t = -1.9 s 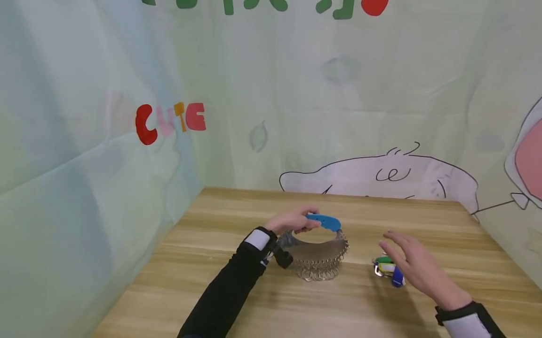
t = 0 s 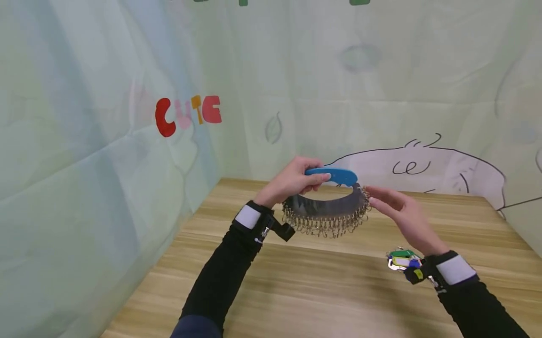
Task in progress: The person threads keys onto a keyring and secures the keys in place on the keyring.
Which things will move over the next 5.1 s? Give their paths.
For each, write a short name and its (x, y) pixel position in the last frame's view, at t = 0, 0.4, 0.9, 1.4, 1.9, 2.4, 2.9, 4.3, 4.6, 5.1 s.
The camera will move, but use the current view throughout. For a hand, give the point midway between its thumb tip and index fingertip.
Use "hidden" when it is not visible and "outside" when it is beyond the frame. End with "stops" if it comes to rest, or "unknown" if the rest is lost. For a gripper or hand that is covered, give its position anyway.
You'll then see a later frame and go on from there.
left hand: (314, 180) (316, 185) (318, 188) (317, 189) (319, 191) (317, 191) stops
right hand: (358, 195) (348, 202) (357, 199) (362, 200) (351, 205) (353, 205) (355, 204) (349, 209) (343, 215) (351, 212)

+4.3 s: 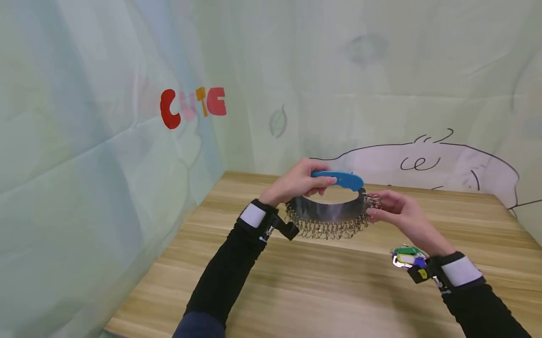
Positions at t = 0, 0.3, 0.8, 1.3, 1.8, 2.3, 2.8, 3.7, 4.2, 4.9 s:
metal keyring plate with blue handle and many rings: (332, 207) (333, 208) (333, 207) (333, 207) (332, 206) (335, 206) (335, 206) (336, 207) (336, 208) (334, 221)
left hand: (321, 183) (323, 183) (323, 182) (322, 183) (322, 182) (326, 180) (326, 181) (324, 181) (325, 182) (326, 198)
right hand: (355, 205) (350, 211) (357, 209) (358, 208) (358, 207) (343, 220) (347, 224) (363, 216) (363, 219) (371, 224)

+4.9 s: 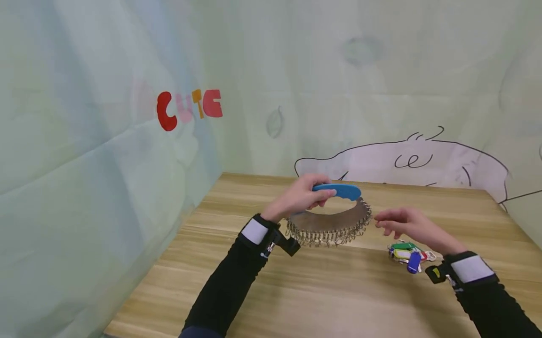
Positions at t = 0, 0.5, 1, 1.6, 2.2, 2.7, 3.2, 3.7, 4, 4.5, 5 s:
metal keyring plate with blue handle and many rings: (329, 218) (333, 240) (318, 237) (313, 239) (309, 234) (311, 238) (313, 241) stops
key with yellow tag: (402, 253) (402, 253) (400, 254) (394, 230) (386, 217) (379, 221) (371, 230) (364, 234) (365, 231) (367, 231) (368, 238)
left hand: (321, 195) (324, 213) (299, 205) (284, 212) (331, 240) (322, 231) (325, 228) (327, 238) (334, 243) (334, 246) (332, 237)
right hand: (366, 220) (380, 244) (377, 247) (381, 222) (368, 205) (359, 207) (346, 215) (340, 222) (341, 221) (343, 221) (343, 226)

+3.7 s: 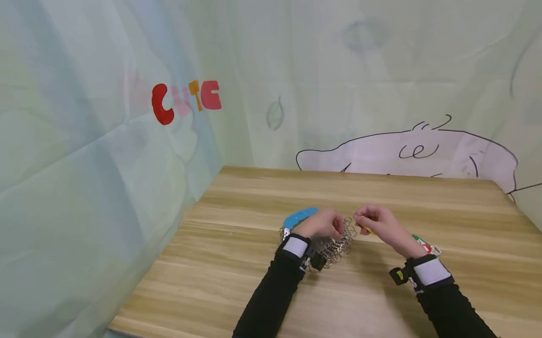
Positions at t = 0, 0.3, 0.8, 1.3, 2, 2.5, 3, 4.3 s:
key with yellow tag: (368, 229) (369, 227) (371, 227) (372, 233) (365, 244) (365, 243) (364, 242) (358, 241)
left hand: (329, 233) (337, 237) (337, 241) (334, 232) (341, 227) (344, 228) (337, 229) (335, 225)
right hand: (344, 217) (344, 215) (346, 216) (346, 221) (340, 232) stops

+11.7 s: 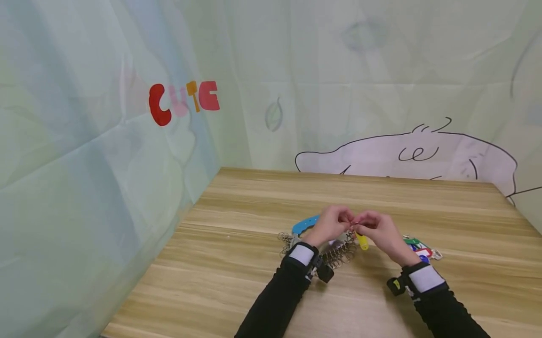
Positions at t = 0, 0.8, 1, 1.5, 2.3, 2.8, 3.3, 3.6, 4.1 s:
key with yellow tag: (362, 240) (363, 242) (362, 241) (362, 242) (363, 242) (363, 243) (366, 243) (369, 233) (370, 233)
right hand: (343, 224) (343, 225) (343, 224) (339, 228) (341, 226) (339, 229) (341, 231) (349, 226) (355, 224)

